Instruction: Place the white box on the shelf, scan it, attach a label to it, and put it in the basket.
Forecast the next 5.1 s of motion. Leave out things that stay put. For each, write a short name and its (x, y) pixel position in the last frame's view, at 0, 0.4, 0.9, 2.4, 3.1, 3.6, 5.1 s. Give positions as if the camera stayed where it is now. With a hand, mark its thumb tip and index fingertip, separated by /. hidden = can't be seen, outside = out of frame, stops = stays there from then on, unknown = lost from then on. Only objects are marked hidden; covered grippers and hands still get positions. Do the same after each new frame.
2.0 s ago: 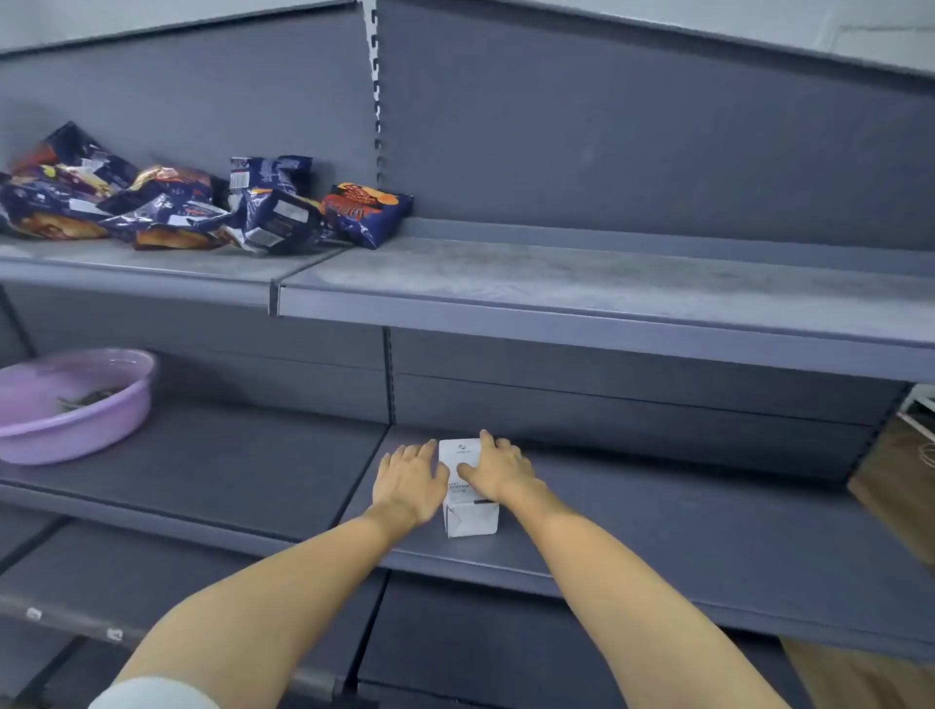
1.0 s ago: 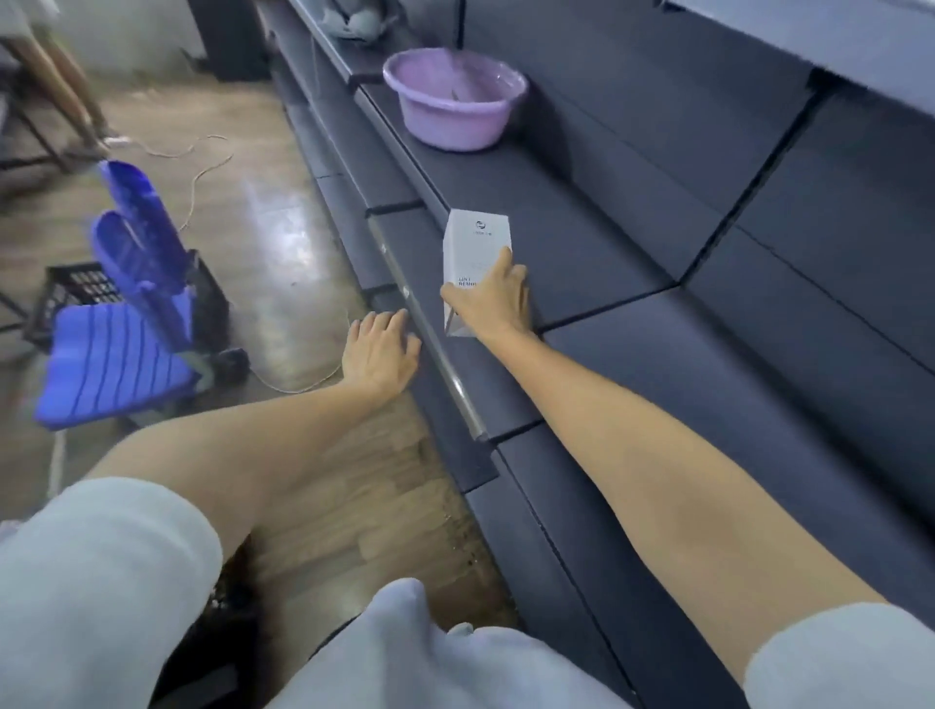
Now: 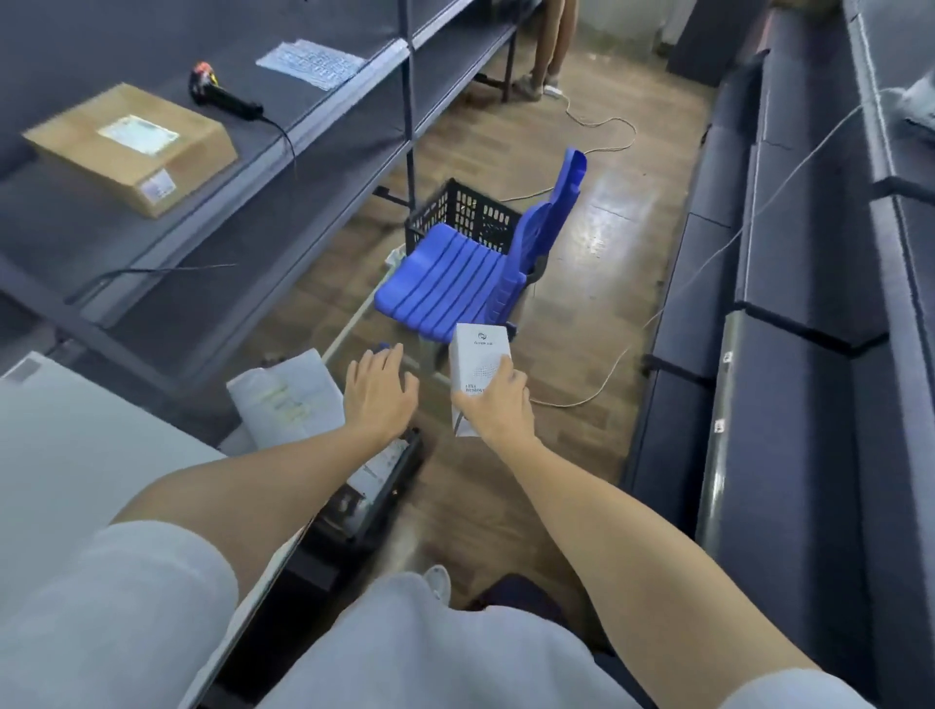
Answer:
small white box: (479, 374) (432, 293) (421, 212) (223, 22) outside outside (276, 54)
left hand: (405, 373)/(394, 344) (367, 310)/(349, 291) (345, 230)/(319, 221) (182, 47)/(159, 40) outside (185, 5)/(160, 2) (257, 74)/(246, 80)
right hand: (456, 391)/(503, 359) (415, 311)/(450, 276) (413, 229)/(429, 198) (221, 42)/(231, 5) outside (205, 5)/outside (272, 55)/(271, 39)

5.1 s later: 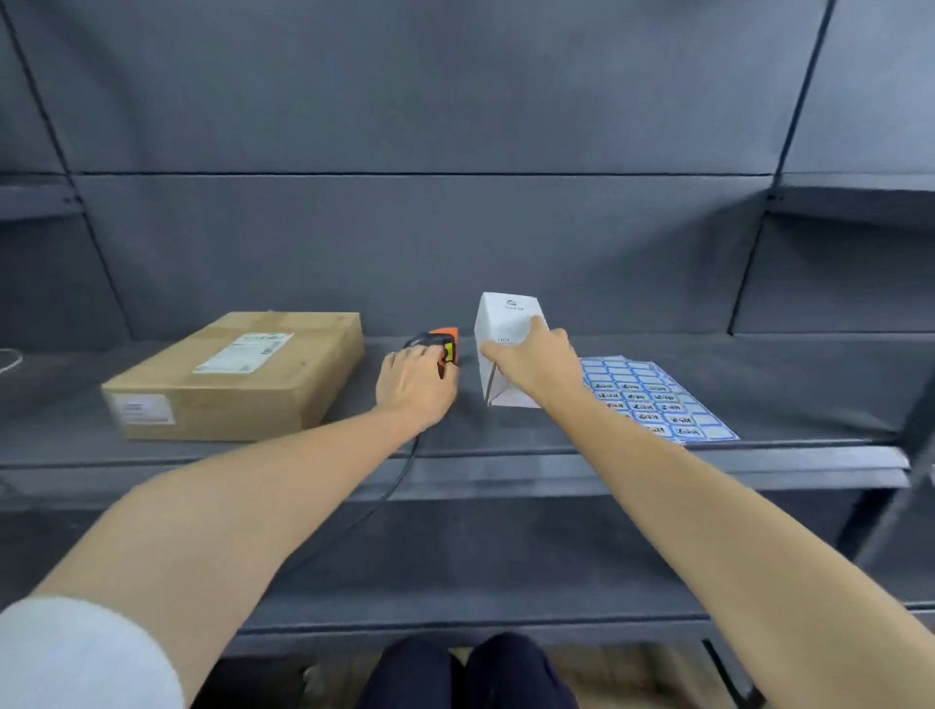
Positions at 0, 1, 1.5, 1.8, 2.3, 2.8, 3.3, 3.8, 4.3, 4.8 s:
small white box: (508, 348) (456, 312) (425, 265) (433, 253) (407, 281) (372, 255) (400, 294) (456, 333) (452, 350) (450, 350)
black and orange barcode scanner: (435, 346) (435, 346) (435, 346) (435, 346) (435, 346) (425, 367) (475, 351) (500, 364) (462, 376) (442, 364)
left hand: (447, 358)/(440, 359) (403, 274)/(430, 291) (378, 291)/(415, 306) (397, 294)/(419, 317) (376, 279)/(364, 280) (339, 265)/(316, 251) (366, 295)/(349, 277) (432, 325)/(420, 311) (428, 345)/(427, 343) (425, 345)/(426, 343)
right hand: (486, 344)/(526, 330) (495, 295)/(474, 309) (450, 274)/(453, 284) (442, 303)/(482, 260) (464, 304)/(441, 243) (421, 349)/(442, 355) (463, 353)/(475, 342) (489, 372)/(490, 372) (470, 405)/(468, 407) (466, 398)/(466, 402)

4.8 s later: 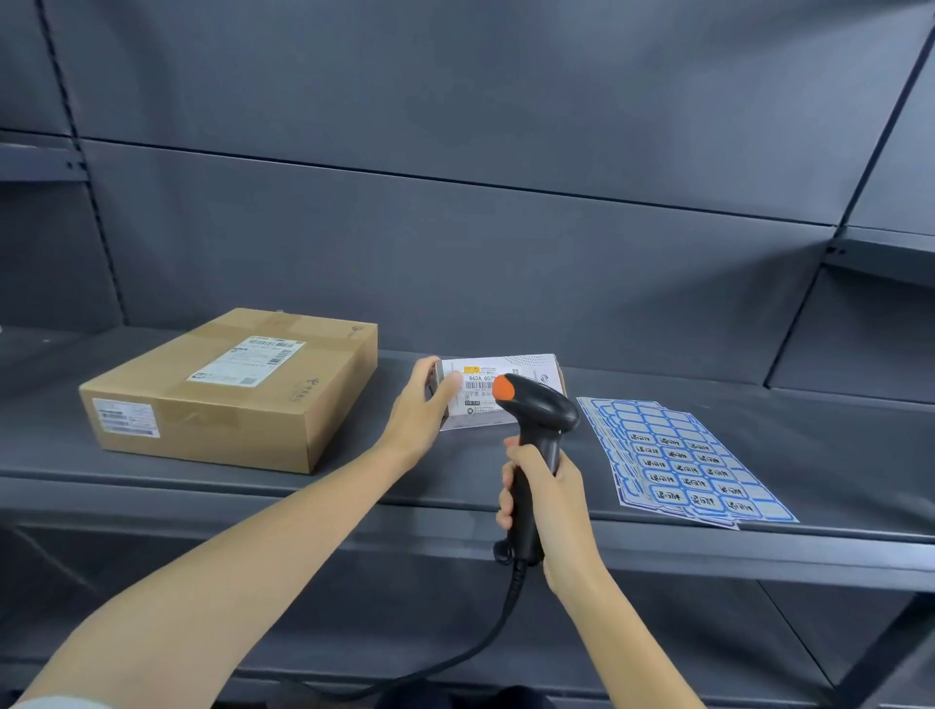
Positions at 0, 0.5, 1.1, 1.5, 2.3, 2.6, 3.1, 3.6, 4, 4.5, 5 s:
small white box: (491, 390) (455, 394) (461, 400) (466, 403) (467, 416) stops
black and orange barcode scanner: (535, 453) (574, 389) (556, 397) (566, 378) stops
sheet of blue-bordered labels: (697, 462) (697, 462) (697, 462) (695, 464) (631, 327) (523, 356) (486, 346) (491, 345) (490, 348) (472, 343) (445, 330)
small blue-bordered label: hidden hidden hidden hidden hidden hidden hidden hidden hidden (491, 371) (500, 336)
left hand: (455, 374)/(454, 371) (392, 357)/(393, 379) (405, 361)/(409, 383) (409, 354)/(404, 359) (472, 292)/(472, 312) (491, 329)/(508, 324) (460, 333)/(477, 326) (461, 333)/(464, 328) (464, 345)/(470, 339) (447, 339)/(452, 331) (423, 319)/(424, 311)
right hand: (505, 448)/(503, 452) (540, 394)/(561, 392) (556, 381)/(578, 400) (689, 453)/(730, 457) (631, 296)/(621, 297) (522, 322)/(521, 327) (460, 412)/(474, 381) (478, 380)/(499, 371) (477, 385)/(479, 376) (491, 365)/(483, 372) (516, 341)/(499, 337)

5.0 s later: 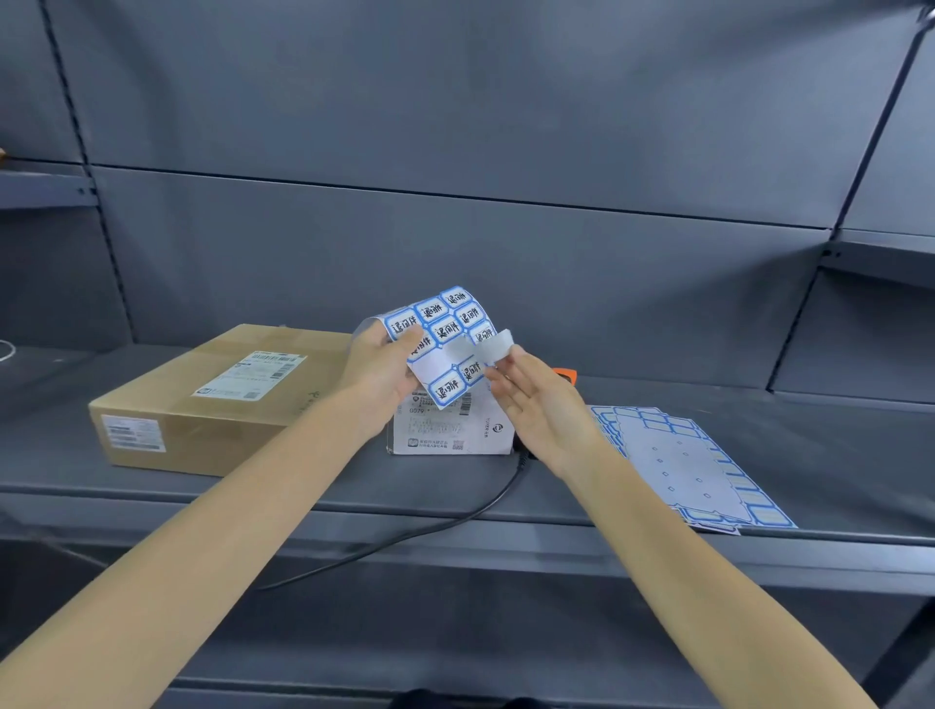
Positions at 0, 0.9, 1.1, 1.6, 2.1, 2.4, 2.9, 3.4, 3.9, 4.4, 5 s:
small white box: (453, 422) (453, 422) (453, 422) (453, 422) (453, 422) (453, 422) (453, 422) (460, 418) (502, 367) (845, 478) outside
sheet of blue-bordered labels: (438, 342) (451, 342) (441, 337) (389, 321) (394, 326) (484, 348) (645, 369) (688, 469) (691, 490) stops
small blue-bordered label: (495, 346) (450, 373) (443, 380) (502, 388) (480, 395) (482, 394) (484, 394) (484, 394) (528, 353) (890, 469) outside
left hand: (419, 331)/(420, 323) (463, 362)/(445, 344) (452, 356)/(429, 343) (406, 324)/(377, 297) (406, 328)/(365, 301) (485, 356)/(469, 321) (459, 362)/(439, 323) (450, 406)/(416, 351) (482, 375)/(421, 311) (769, 467)/(706, 386) outside
right hand: (511, 350)/(494, 347) (460, 377)/(459, 385) (450, 388)/(449, 398) (494, 384)/(495, 390) (488, 399)/(482, 394) (533, 277)/(494, 320) (676, 364)/(661, 362) (705, 454)/(721, 431) (545, 326)/(542, 379) (895, 462)/(857, 455) outside

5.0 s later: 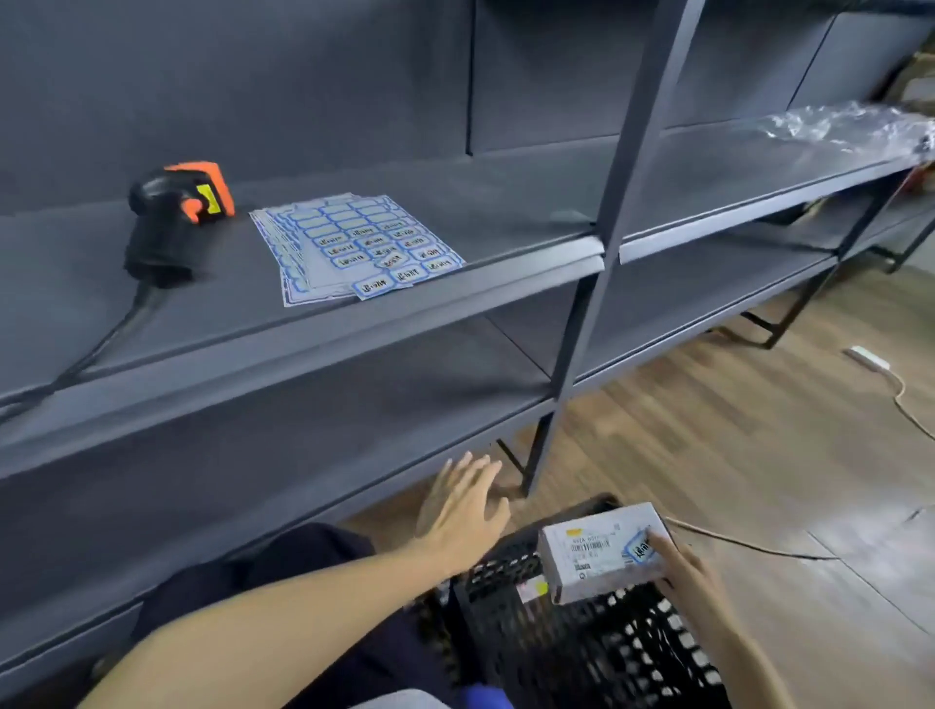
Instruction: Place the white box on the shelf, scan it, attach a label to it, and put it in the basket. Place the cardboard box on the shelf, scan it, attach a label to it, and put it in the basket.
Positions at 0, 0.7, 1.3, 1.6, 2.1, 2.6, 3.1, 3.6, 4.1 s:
small white box: (605, 551) (513, 600) (506, 596) (509, 597) (509, 597) hidden hidden hidden hidden
small blue-bordered label: (641, 547) (533, 613) (530, 603) (529, 598) (529, 598) hidden hidden hidden hidden
left hand: (506, 488)/(499, 449) (479, 511)/(469, 483) (470, 505)/(463, 477) (483, 504)/(477, 476) (530, 456)/(531, 414) (336, 231)/(337, 175) outside outside outside
right hand: (644, 538)/(633, 541) (535, 602)/(538, 593) (515, 601)/(548, 600) (555, 593)/(575, 586) (613, 436)/(628, 426) (443, 173)/(464, 161) outside outside outside

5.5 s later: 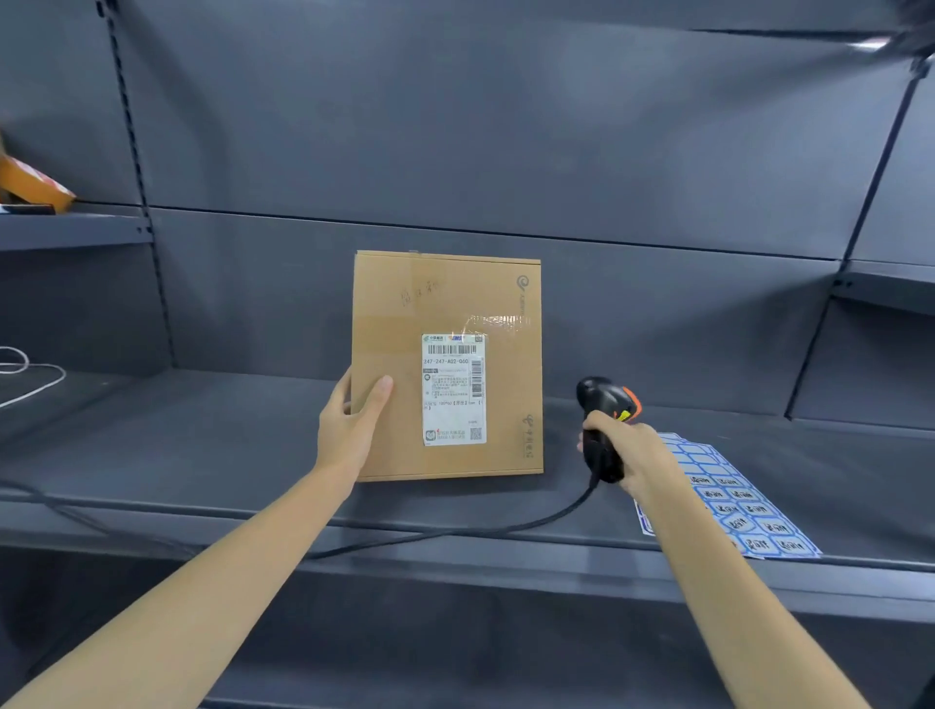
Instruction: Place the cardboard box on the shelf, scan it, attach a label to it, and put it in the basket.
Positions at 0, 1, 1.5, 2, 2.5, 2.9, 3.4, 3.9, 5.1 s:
black and orange barcode scanner: (603, 424) (516, 426) (511, 421) (596, 439) (571, 431) (582, 439) stops
sheet of blue-bordered labels: (735, 500) (735, 500) (735, 500) (735, 500) (735, 500) (735, 500) (719, 497) (646, 394) (487, 412)
brown cardboard box: (447, 367) (469, 367) (470, 366) (448, 386) (437, 456) (437, 449) (442, 446) (450, 453) (450, 453)
left hand: (389, 377)/(369, 365) (412, 380)/(389, 368) (414, 379)/(389, 369) (396, 369)/(371, 383) (392, 410)/(357, 424) (394, 406)/(360, 420) (391, 404)/(367, 432) (451, 339)/(427, 342) (478, 396)/(482, 386)
right hand: (583, 425)/(585, 432) (492, 456)/(493, 432) (495, 445)/(499, 422) (569, 440)/(592, 446) (545, 456)/(584, 442) (677, 458)/(691, 462) (734, 518)/(777, 525) (654, 375)/(656, 368) (503, 412)/(502, 394)

